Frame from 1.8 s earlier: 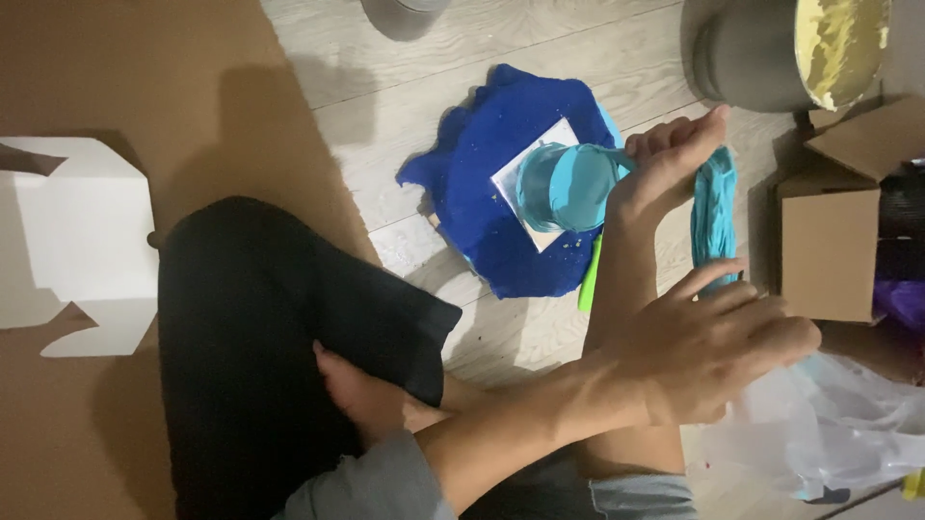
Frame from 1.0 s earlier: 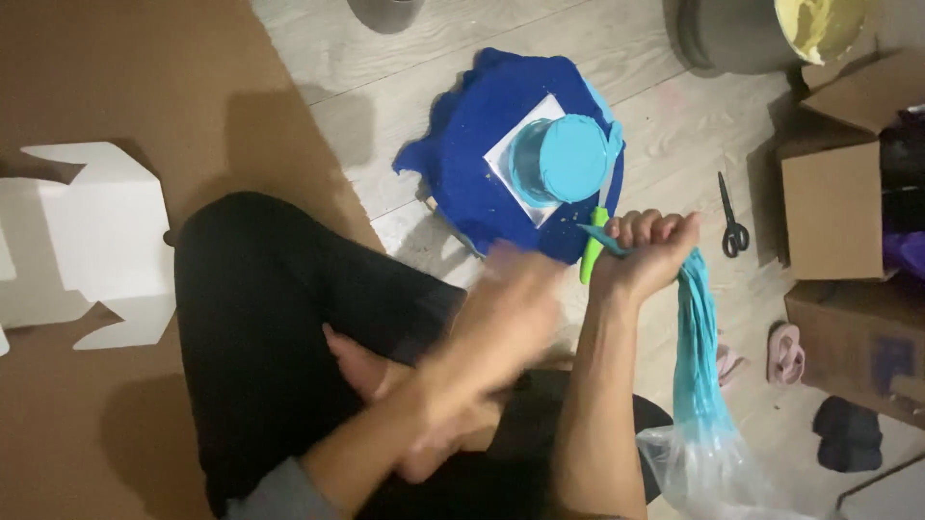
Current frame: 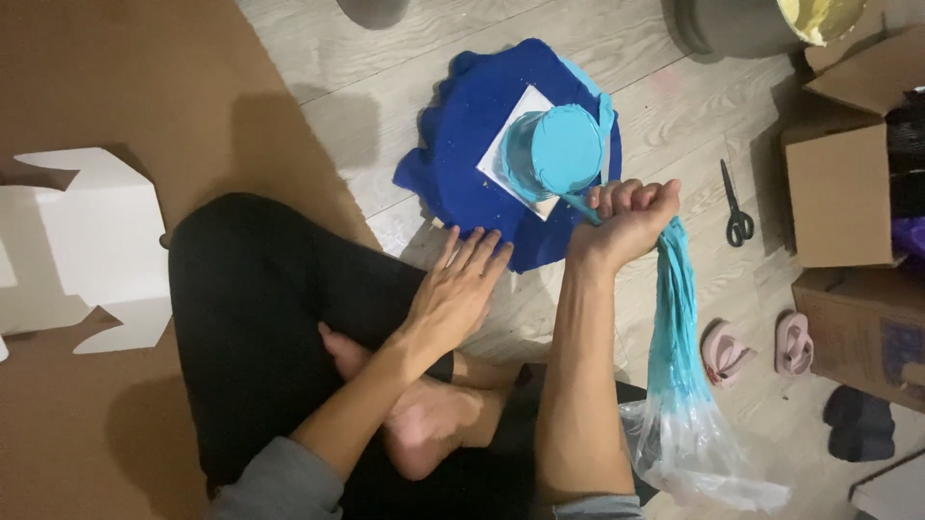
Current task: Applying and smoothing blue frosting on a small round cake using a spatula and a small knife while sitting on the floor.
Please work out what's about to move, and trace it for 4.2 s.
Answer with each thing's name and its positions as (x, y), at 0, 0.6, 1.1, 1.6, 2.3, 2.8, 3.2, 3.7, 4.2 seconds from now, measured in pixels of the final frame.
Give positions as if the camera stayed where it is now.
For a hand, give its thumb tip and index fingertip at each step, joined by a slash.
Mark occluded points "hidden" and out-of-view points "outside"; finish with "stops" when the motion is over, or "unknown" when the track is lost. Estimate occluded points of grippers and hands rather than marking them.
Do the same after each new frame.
piping bag of blue frosting: (675, 289) (674, 290) (670, 280) (671, 261) (662, 239) (637, 228) (637, 209) (634, 193) (642, 165)
blue cloth-covered turntable with cake: (522, 156) (523, 153) (514, 154) (503, 156) (473, 153) (473, 140) stops
left hand: (486, 292)/(510, 246) (477, 288)/(497, 245) (474, 286)/(495, 244) (472, 280)/(495, 245) (487, 268)/(496, 241) (483, 262)/(488, 242) stops
right hand: (686, 180)/(645, 212) (686, 184)/(648, 212) (677, 160)/(636, 197) (667, 129)/(631, 170) (669, 127)/(629, 168) (632, 118)/(597, 170) (620, 91)/(593, 143) (613, 72)/(588, 127) (611, 40)/(593, 102)

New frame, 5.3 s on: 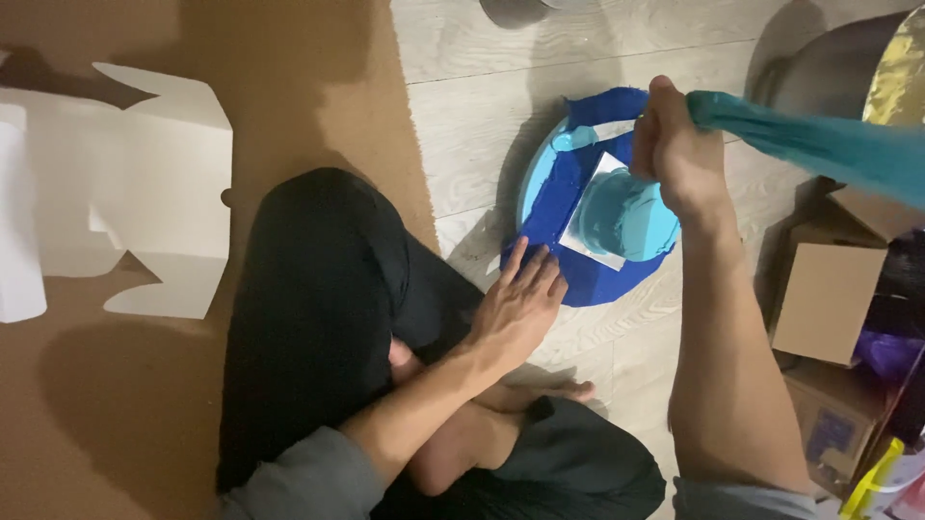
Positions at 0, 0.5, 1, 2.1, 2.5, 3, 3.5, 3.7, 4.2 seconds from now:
piping bag of blue frosting: (795, 139) (791, 150) (810, 155) (893, 324) (743, 347) (719, 327) stops
green-handled icing spatula: (614, 129) (614, 129) (614, 129) (614, 129) (614, 129) (614, 129) (628, 142) (701, 141) (751, 197)
blue cloth-covered turntable with cake: (600, 198) (597, 198) (599, 198) (615, 202) (621, 211) (620, 214) (620, 215) (613, 224) (609, 207)
left hand: (548, 298)/(554, 275) (544, 301)/(552, 277) (544, 299)/(551, 277) (548, 302)/(554, 279) (543, 301)/(556, 283) (554, 296)/(567, 266) (555, 287)/(559, 245) (538, 295)/(550, 250) (554, 280)/(559, 245)
right hand: (669, 76)/(649, 142) (662, 82)/(634, 147) (700, 69)/(683, 132) (889, 204)/(848, 223) (699, 305)/(693, 310) (725, 176)/(729, 138) (662, 151)/(665, 130) (724, 167)/(754, 144) (786, 236)/(773, 195)

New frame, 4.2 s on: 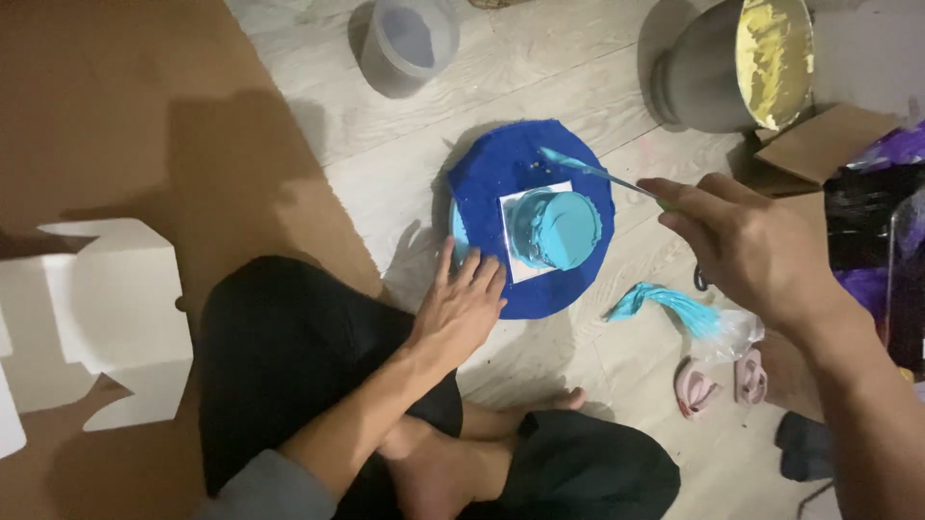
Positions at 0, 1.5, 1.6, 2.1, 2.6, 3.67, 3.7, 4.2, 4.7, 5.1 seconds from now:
green-handled icing spatula: (636, 188) (611, 184) (609, 186) (593, 212) (603, 190) (591, 202) (591, 203) (591, 201) (599, 188) (595, 193)
left hand: (499, 299)/(496, 265) (487, 292)/(491, 265) (488, 289)/(489, 263) (485, 279)/(484, 244) (482, 274)/(483, 245) (479, 271)/(477, 242) (478, 272)/(475, 246) (476, 273)/(478, 231) (479, 269)/(481, 226) (478, 265)/(478, 230)
right hand: (669, 217)/(649, 183) (598, 183)/(590, 178) (602, 183)/(590, 183) (582, 213)/(553, 211) (595, 185)/(588, 190) (582, 199)/(572, 203) (579, 202)/(570, 205) (575, 192)/(542, 198) (588, 177)/(580, 187) (584, 186)/(573, 193)

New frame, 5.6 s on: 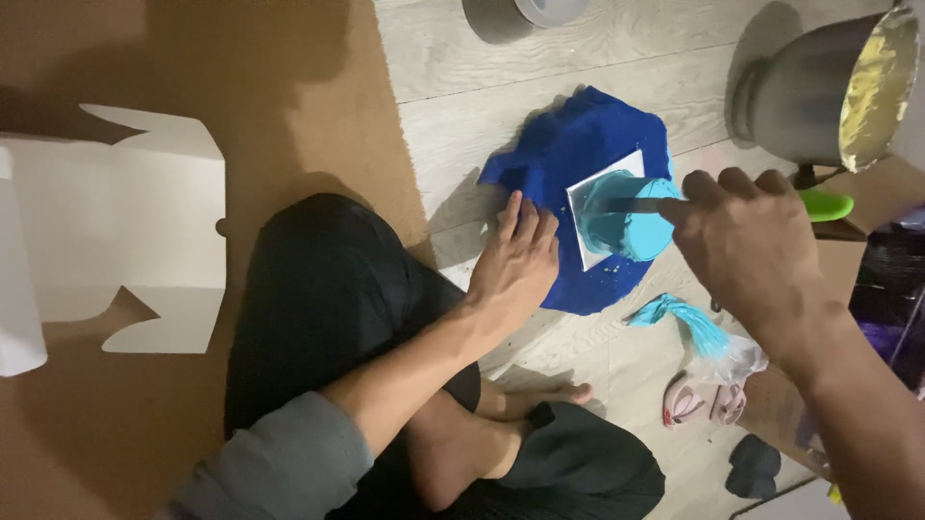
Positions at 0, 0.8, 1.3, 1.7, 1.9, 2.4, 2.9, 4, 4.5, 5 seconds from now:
green-handled icing spatula: (688, 205) (687, 195) (688, 204) (685, 204) (688, 210) (704, 189) (682, 210) (680, 199) (673, 210) (674, 214)
left hand: (539, 250)/(536, 229) (527, 242)/(538, 210) (537, 242)/(539, 217) (533, 241)/(533, 220) (530, 241)/(535, 207) (537, 245)/(533, 231) (531, 235)/(531, 215) stops
right hand: (692, 205)/(664, 198) (702, 190)/(691, 198) (695, 198)/(672, 199) (686, 201)/(670, 202) (686, 206)/(676, 208) (710, 187)/(692, 186) (682, 213)/(662, 207) (693, 206)/(672, 202) (679, 214)/(655, 206) (680, 216)/(653, 209)

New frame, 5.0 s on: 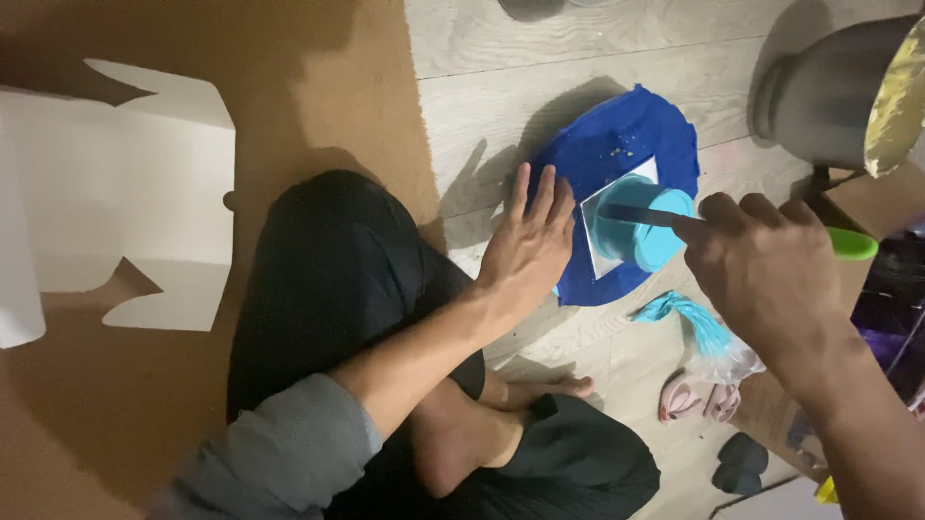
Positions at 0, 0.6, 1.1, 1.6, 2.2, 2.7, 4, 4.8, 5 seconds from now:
green-handled icing spatula: (705, 225) (699, 226) (701, 224) (700, 221) (700, 218) (712, 204) (708, 218) stops
left hand: (548, 237)/(553, 208) (548, 235)/(549, 212) (547, 235)/(546, 210) (551, 240)/(549, 224) (554, 239)/(549, 226) (550, 253)/(548, 238) (555, 232)/(569, 190) (556, 233)/(555, 215) (550, 228)/(562, 197)
right hand: (712, 228)/(683, 217) (702, 235)/(672, 218) (710, 227)/(675, 214) (706, 224)/(673, 207) (708, 220)/(671, 209) (717, 203)/(704, 206) (713, 221)/(688, 214) (715, 216)/(692, 213) (718, 215)/(690, 215)

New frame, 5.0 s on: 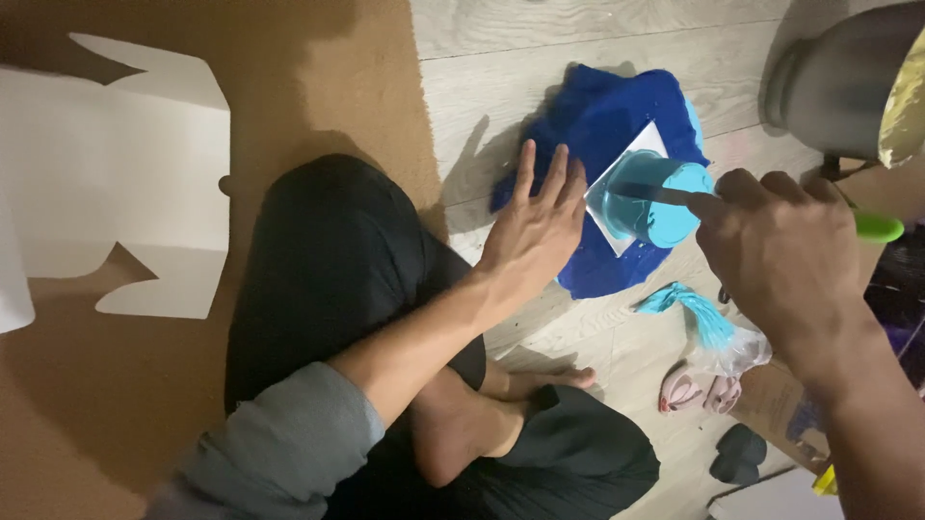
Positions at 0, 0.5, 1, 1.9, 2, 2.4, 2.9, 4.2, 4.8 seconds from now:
green-handled icing spatula: (720, 204) (719, 205) (723, 219) (731, 193) (732, 185) (746, 169) (740, 171) (723, 186) (721, 189)
left hand: (554, 216)/(568, 184) (551, 220)/(562, 188) (552, 219)/(551, 200) (553, 219)/(551, 203) (554, 218)/(552, 200) (553, 219)/(552, 204) (554, 221)/(551, 210) (557, 209)/(562, 184) (552, 211)/(551, 200)
right hand: (729, 200)/(700, 200) (730, 202)/(702, 204) (733, 224)/(703, 212) (731, 196)/(704, 183) (740, 185)/(710, 178) (760, 156)/(744, 153) (753, 165)/(743, 155) (730, 185)/(709, 182) (725, 191)/(707, 186)

